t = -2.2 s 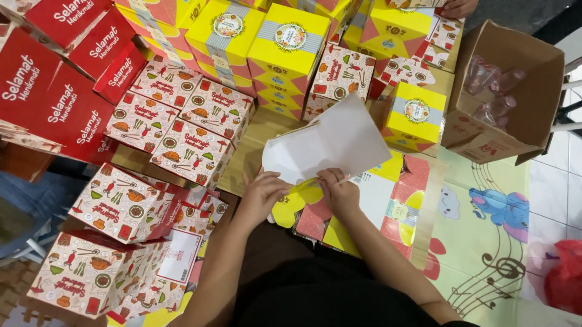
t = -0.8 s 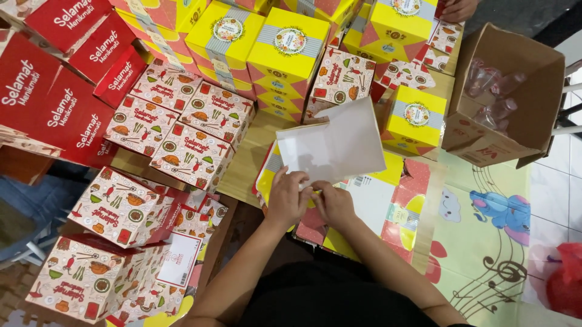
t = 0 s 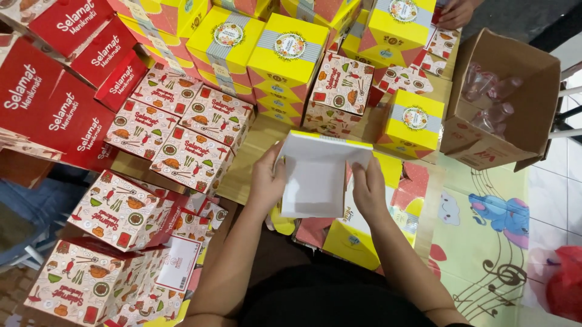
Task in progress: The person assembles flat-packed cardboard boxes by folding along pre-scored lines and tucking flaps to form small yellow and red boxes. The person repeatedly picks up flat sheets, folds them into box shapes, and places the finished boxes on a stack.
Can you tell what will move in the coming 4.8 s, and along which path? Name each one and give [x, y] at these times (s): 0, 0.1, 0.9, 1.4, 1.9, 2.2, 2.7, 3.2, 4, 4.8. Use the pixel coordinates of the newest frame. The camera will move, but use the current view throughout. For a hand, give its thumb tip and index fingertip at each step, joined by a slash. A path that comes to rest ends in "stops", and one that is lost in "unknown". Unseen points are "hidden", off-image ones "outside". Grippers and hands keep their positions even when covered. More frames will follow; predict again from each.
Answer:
left hand: [281, 163]/[289, 140] [278, 166]/[292, 148] [290, 184]/[290, 153] [277, 179]/[290, 147] [286, 187]/[289, 151] [282, 184]/[289, 150] [284, 192]/[291, 153] [296, 188]/[291, 157] [301, 186]/[292, 155] [287, 168]/[285, 141]
right hand: [359, 166]/[354, 150] [365, 160]/[355, 151] [345, 184]/[343, 162] [341, 191]/[341, 159] [339, 191]/[341, 159] [339, 192]/[340, 160] [337, 193]/[342, 159] [333, 195]/[342, 161] [339, 193]/[346, 162] [340, 191]/[340, 163]

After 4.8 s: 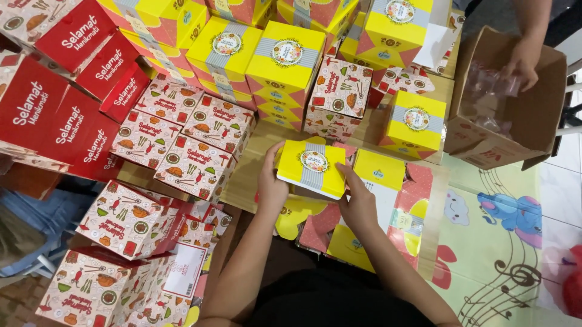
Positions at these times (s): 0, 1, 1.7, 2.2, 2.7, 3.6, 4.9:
left hand: [287, 170]/[284, 143] [291, 187]/[297, 152] [289, 180]/[294, 150] [295, 189]/[295, 154] [294, 188]/[297, 159] [295, 195]/[298, 187] [297, 193]/[291, 177]
right hand: [341, 191]/[340, 163] [348, 190]/[347, 160] [345, 190]/[343, 160] [346, 192]/[345, 162] [348, 190]/[349, 169] [352, 192]/[350, 185] [350, 189]/[355, 183]

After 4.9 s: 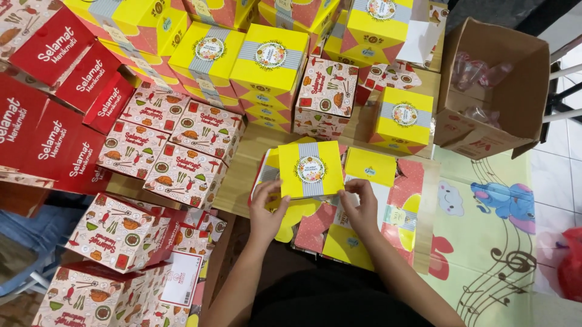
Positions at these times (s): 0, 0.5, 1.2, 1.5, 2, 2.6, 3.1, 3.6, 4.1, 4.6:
yellow and pink folding box: [310, 170] [307, 178] [419, 116] [408, 108] stops
flat yellow and pink box sheet: [340, 205] [340, 205] [340, 205] [340, 205] [336, 203] [339, 202] [350, 205] [323, 186] [316, 196] [310, 191]
left hand: [288, 197]/[282, 181] [286, 199]/[276, 177] [295, 202]/[297, 190] [294, 201]/[297, 191] [294, 203]/[298, 194] [295, 201]/[299, 193] [257, 181]/[246, 164] [216, 203]/[218, 184] [292, 205]/[292, 188] [347, 208]/[342, 178]
right hand: [341, 190]/[345, 184] [332, 203]/[342, 177] [406, 151]/[410, 142] [402, 171]/[402, 157] [396, 180]/[405, 162] [410, 201]/[423, 186] [436, 208]/[438, 199] [419, 213]/[416, 209] [383, 203]/[390, 188] [345, 202]/[343, 201]

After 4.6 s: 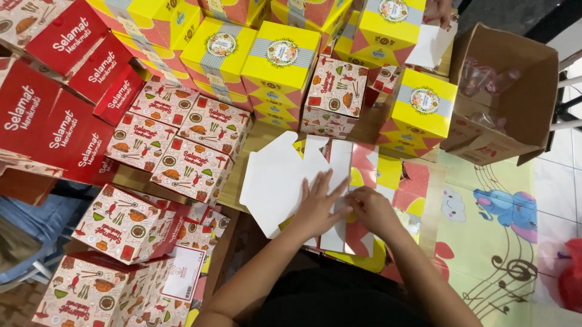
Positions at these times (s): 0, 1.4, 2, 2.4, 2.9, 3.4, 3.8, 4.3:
red and white food-patterned box: hidden hidden hidden hidden hidden [363, 30] [361, 77] [342, 68]
left hand: [353, 207]/[349, 177] [347, 215]/[349, 186] stops
right hand: [351, 201]/[349, 200] [358, 196]/[351, 181] [363, 186]/[364, 164] outside outside [402, 38]/[388, 40] [381, 101]/[383, 95] [368, 85]/[375, 87]

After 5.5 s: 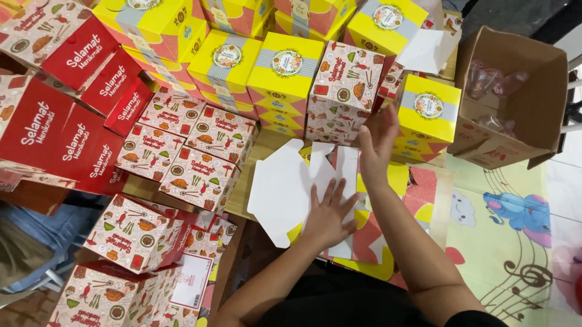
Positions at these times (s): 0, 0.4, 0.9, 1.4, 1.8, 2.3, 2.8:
closed yellow and pink box: [313, 11] [313, 11] [310, 3] [286, 115] [282, 183] [242, 73] [206, 48]
left hand: [355, 219]/[358, 194] [357, 221]/[358, 192] [355, 217]/[355, 190] [282, 172]/[264, 142] [261, 200]/[259, 174] [218, 113]/[196, 84] [182, 69]/[161, 42]
right hand: [368, 120]/[388, 102] [339, 24]/outside [326, 7]/outside [292, 172]/[321, 119] [321, 171]/[327, 125] [272, 85]/[286, 65] [249, 90]/[246, 53]

